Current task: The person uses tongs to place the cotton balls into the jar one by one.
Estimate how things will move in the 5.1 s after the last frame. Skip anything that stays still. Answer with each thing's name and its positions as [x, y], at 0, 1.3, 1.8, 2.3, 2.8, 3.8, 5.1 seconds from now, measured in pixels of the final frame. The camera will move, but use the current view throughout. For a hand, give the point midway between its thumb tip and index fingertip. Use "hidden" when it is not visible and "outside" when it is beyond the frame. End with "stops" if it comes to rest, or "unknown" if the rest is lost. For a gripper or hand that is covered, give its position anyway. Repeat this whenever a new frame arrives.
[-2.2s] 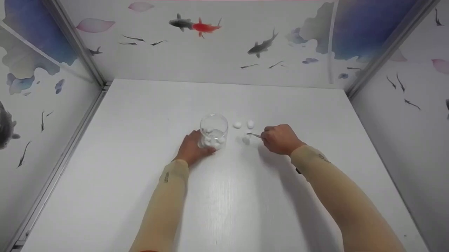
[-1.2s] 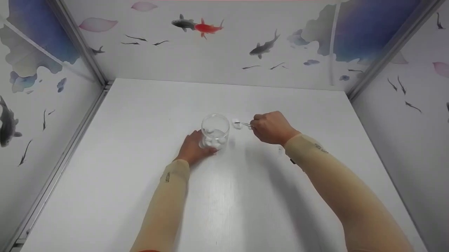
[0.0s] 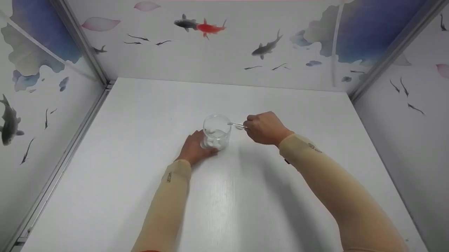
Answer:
metal tongs: [238, 125] [262, 127] [261, 127] [261, 128] [262, 128] [254, 127] [234, 128]
white cotton ball: [253, 126] [253, 126] [253, 126] [253, 126] [254, 126] [246, 124] [224, 128]
right hand: [250, 129] [272, 132] [270, 130] [270, 132] [271, 132] [265, 131] [245, 131]

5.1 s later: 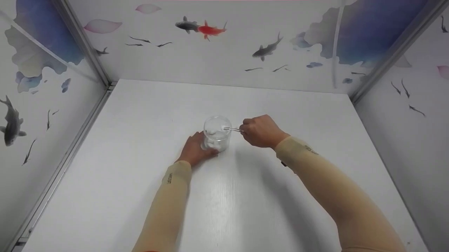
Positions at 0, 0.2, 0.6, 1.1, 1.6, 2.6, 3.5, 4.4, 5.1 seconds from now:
metal tongs: [234, 130] [234, 129] [242, 125] [257, 129] [258, 132] [249, 129] [255, 130] [245, 123] [235, 128]
white cotton ball: [240, 127] [240, 127] [240, 127] [240, 127] [240, 127] [240, 127] [246, 129] [235, 120] [226, 130]
right hand: [245, 133] [246, 133] [254, 129] [267, 134] [267, 136] [260, 133] [265, 135] [257, 127] [248, 132]

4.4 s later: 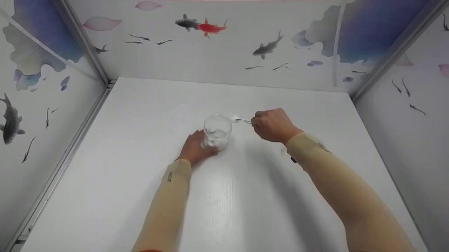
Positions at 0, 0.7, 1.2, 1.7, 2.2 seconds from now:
metal tongs: [246, 121] [236, 126] [239, 125] [255, 136] [248, 140]
white cotton ball: [236, 119] [226, 129] hidden hidden hidden
right hand: [257, 126] [248, 131] [251, 129] [265, 142] [259, 147]

